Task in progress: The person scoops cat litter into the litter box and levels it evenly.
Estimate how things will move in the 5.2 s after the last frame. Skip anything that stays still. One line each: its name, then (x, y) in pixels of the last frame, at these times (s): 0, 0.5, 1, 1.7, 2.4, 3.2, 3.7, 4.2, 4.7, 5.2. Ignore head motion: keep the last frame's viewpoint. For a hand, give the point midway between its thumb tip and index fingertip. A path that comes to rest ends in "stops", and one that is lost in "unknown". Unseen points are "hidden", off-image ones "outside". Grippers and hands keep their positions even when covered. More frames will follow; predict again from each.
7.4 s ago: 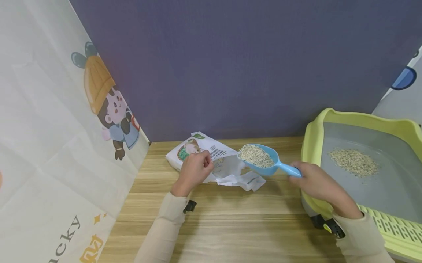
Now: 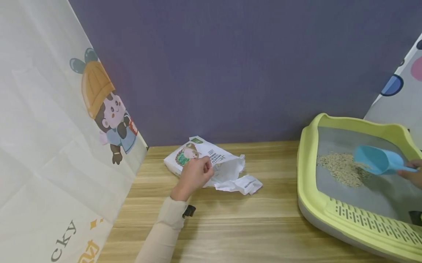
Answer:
blue plastic litter scoop: hidden hidden (350, 139) (254, 171) (235, 179) (225, 175) (223, 175) stops

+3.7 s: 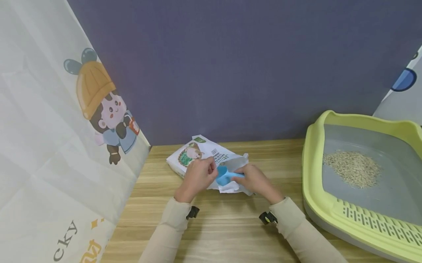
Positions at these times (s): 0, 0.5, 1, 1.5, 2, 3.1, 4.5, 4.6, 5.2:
blue plastic litter scoop: (226, 175) (224, 176) (222, 175) (222, 175) (222, 175) (222, 177) (229, 173) (230, 173) (235, 171)
right hand: (234, 181) (230, 180) (229, 181) (229, 180) (228, 181) (227, 183) (245, 177) (246, 177) (254, 176)

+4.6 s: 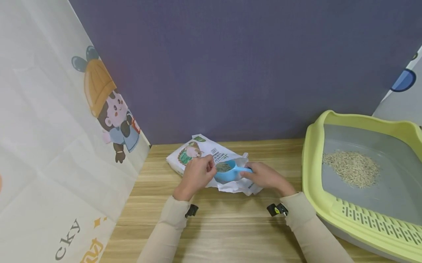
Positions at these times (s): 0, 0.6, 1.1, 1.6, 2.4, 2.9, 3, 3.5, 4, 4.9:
blue plastic litter scoop: (230, 172) (235, 170) (236, 170) (236, 173) (238, 176) (239, 175) (241, 175) (252, 171) (269, 158) (282, 141)
right hand: (246, 176) (254, 175) (258, 176) (257, 179) (262, 191) (263, 187) (265, 186) (276, 180) (294, 170) (302, 157)

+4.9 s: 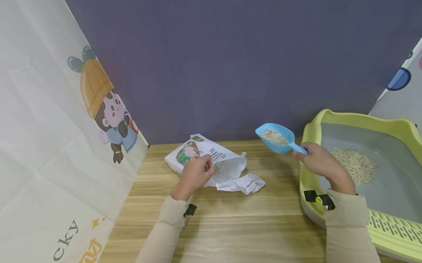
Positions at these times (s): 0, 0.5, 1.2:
blue plastic litter scoop: (280, 140) (287, 133) (318, 130)
right hand: (299, 156) (306, 151) (334, 150)

